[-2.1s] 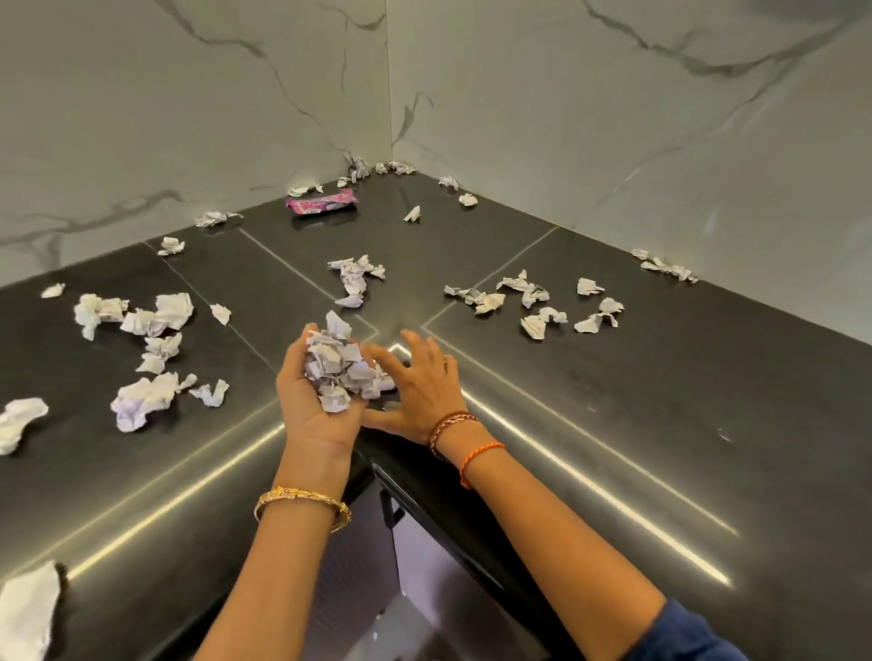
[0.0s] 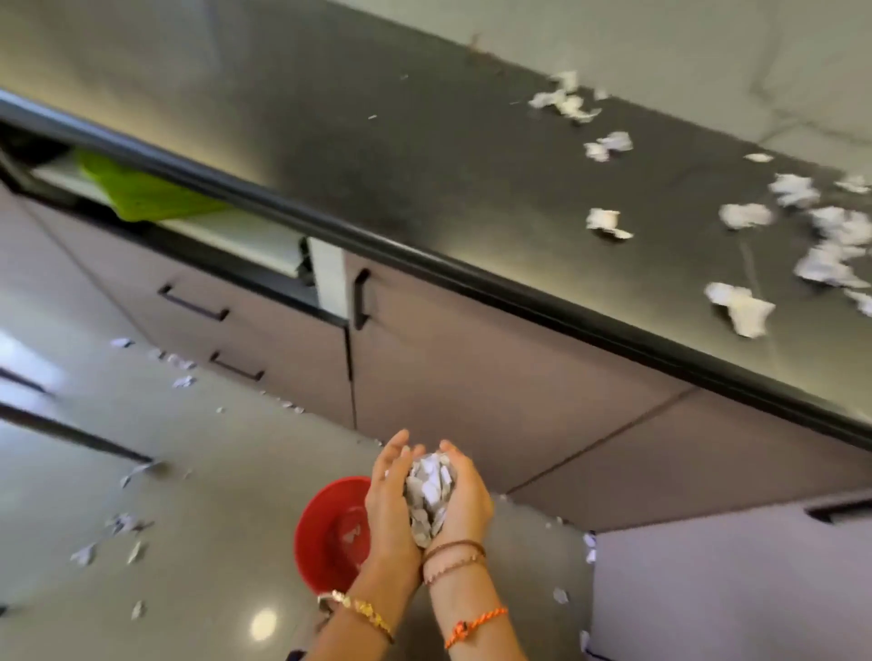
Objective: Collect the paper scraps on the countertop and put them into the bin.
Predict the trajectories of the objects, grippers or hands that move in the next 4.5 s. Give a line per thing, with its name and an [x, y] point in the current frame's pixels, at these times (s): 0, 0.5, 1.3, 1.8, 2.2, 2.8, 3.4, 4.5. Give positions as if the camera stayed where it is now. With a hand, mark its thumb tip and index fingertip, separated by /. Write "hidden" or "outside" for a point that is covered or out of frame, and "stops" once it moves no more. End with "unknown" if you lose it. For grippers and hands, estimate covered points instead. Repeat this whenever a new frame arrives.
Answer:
bunch of crumpled paper scraps: [429, 493] [351, 529] [351, 529] hidden hidden hidden hidden hidden
left hand: [412, 449]/[414, 431] [318, 509]/[316, 519] [492, 460]/[501, 468] outside outside outside outside outside

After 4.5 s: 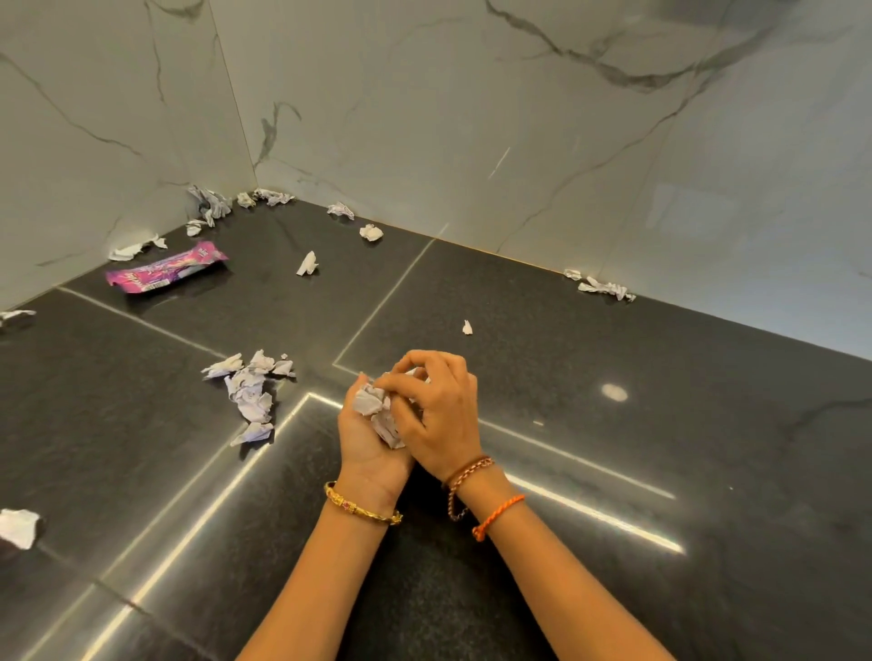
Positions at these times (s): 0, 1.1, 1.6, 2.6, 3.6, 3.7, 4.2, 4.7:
bunch of crumpled paper scraps: [380, 413] [354, 398] [387, 413] [511, 300] [512, 301] [508, 310] [444, 342] [380, 328]
left hand: [373, 369]/[408, 365] [333, 363]/[353, 355] [378, 365]/[413, 354] [492, 281]/[514, 270] [503, 288]/[525, 279] [505, 297]/[531, 291] [434, 316]/[456, 313] [367, 307]/[389, 295]
right hand: [396, 390]/[375, 384] [436, 372]/[449, 401] [394, 376]/[387, 385] [556, 275]/[578, 264] [535, 267]/[527, 286] [533, 283]/[515, 298] [485, 270]/[473, 268] [450, 342]/[438, 337]

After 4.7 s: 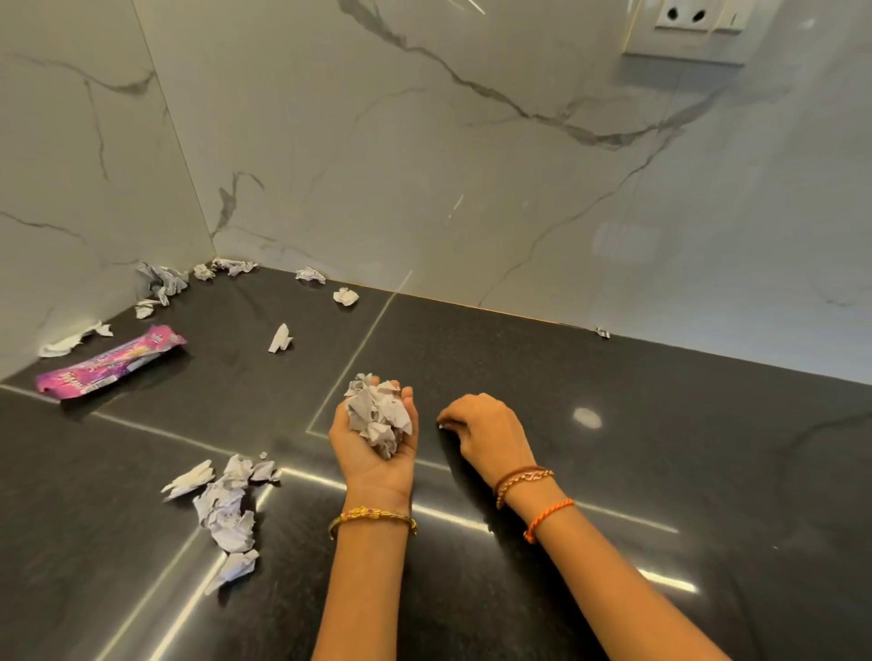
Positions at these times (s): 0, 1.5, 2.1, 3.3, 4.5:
bunch of crumpled paper scraps: [377, 414] [446, 414] [387, 600] outside outside
cluster of white and lilac paper scraps: [225, 511] [225, 511] [225, 511] [225, 511] [211, 463]
left hand: [358, 388]/[383, 374] [430, 392]/[461, 385] [376, 559]/[411, 542] [168, 621]/[216, 591] outside/[68, 637]
right hand: [450, 413]/[435, 408] [584, 367]/[575, 359] [424, 536]/[417, 516] [227, 607]/[218, 548] [171, 480]/[199, 483]

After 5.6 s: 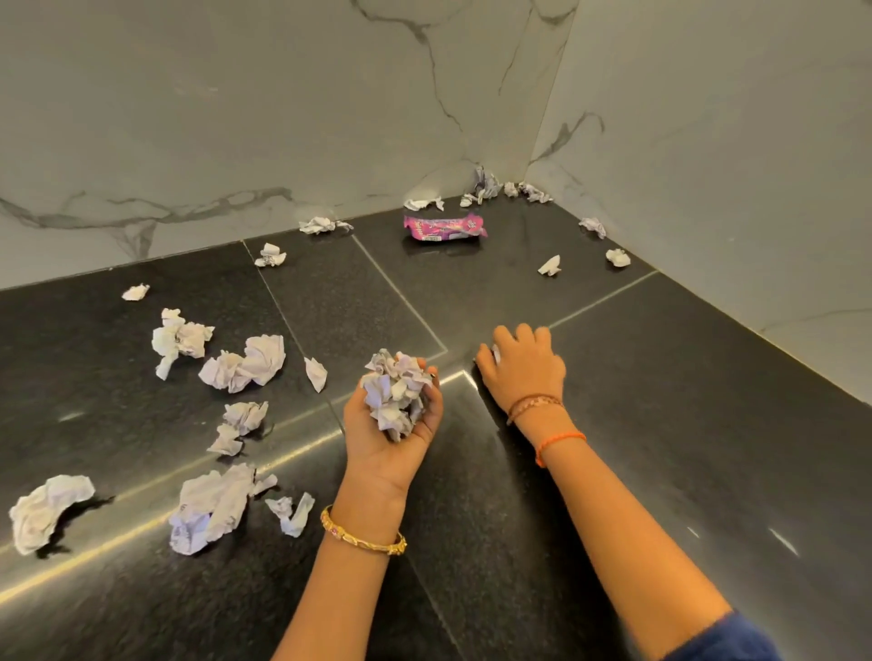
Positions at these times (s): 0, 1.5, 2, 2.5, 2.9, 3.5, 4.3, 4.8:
bunch of crumpled paper scraps: [395, 393] hidden outside outside outside hidden hidden hidden

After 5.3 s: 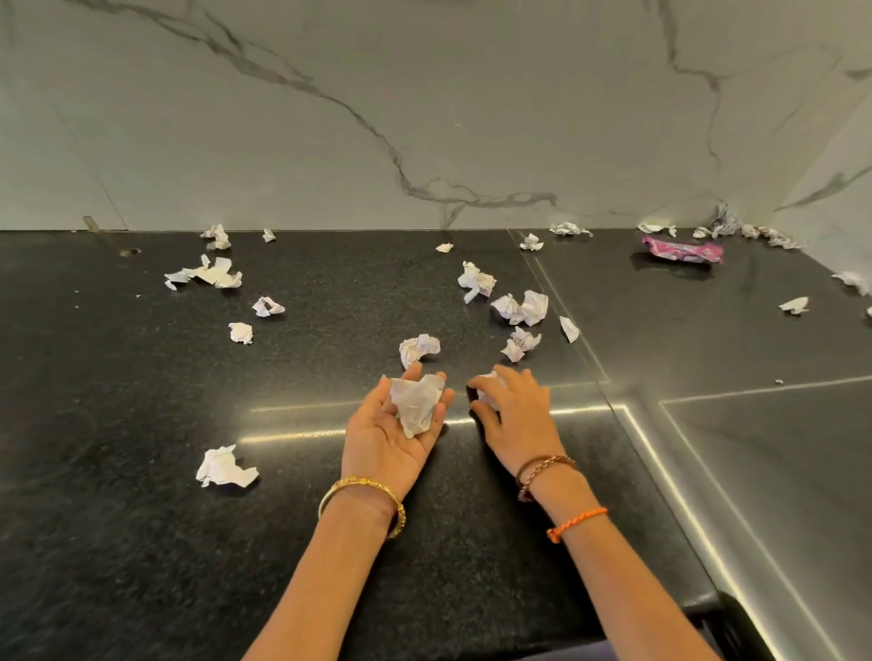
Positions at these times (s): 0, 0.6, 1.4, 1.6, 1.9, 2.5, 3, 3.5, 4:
bunch of crumpled white paper: [416, 402] [405, 414] [366, 414] [363, 412] [352, 419] [113, 437] [202, 379] [133, 364] [140, 369]
crumpled lilac-white paper scrap: [488, 387] [397, 425] hidden hidden hidden hidden hidden hidden hidden
left hand: [393, 381]/[429, 374] [381, 377]/[427, 365] [324, 388]/[380, 366] [318, 384]/[371, 360] [309, 380]/[351, 362] [58, 413]/[97, 378] [166, 351]/[195, 329] [82, 345]/[115, 318] [93, 342]/[127, 317]
right hand: [472, 398]/[467, 374] [399, 429]/[380, 399] [435, 369]/[428, 369] [408, 351]/[404, 347] [389, 363]/[367, 369] [224, 466]/[221, 463] [193, 349]/[200, 341] [222, 336]/[221, 318] [134, 312]/[133, 302]

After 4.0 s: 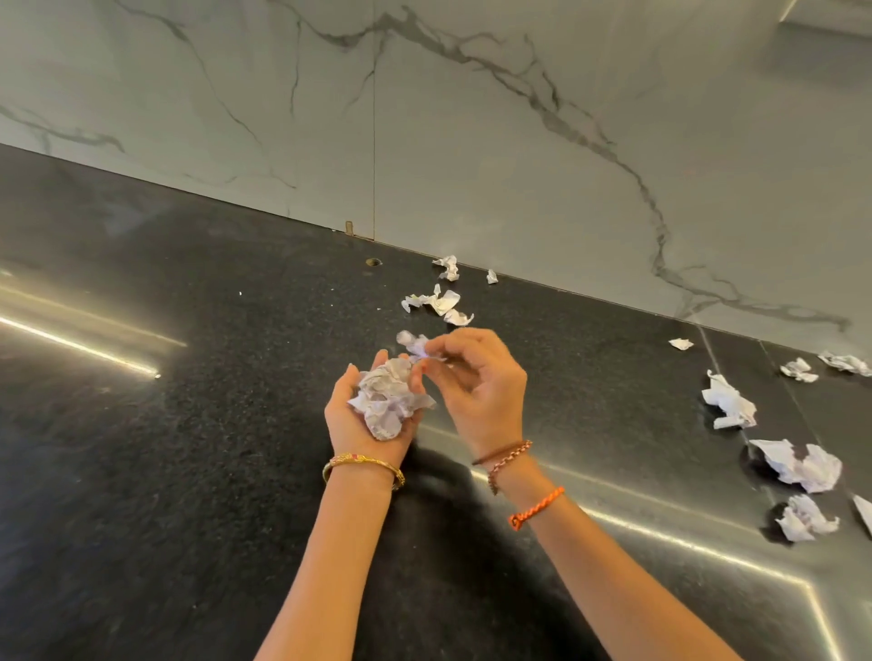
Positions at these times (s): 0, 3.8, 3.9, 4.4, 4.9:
bunch of crumpled white paper: [387, 395] [388, 320] [388, 317] [367, 323] [305, 322]
left hand: [363, 360]/[393, 343] [373, 280]/[387, 283] [371, 280]/[381, 282] [350, 284]/[364, 284] [275, 287]/[290, 290]
right hand: [423, 354]/[423, 344] [425, 371]/[420, 364] [428, 347]/[423, 344] [365, 300]/[364, 307] [341, 352]/[336, 351]

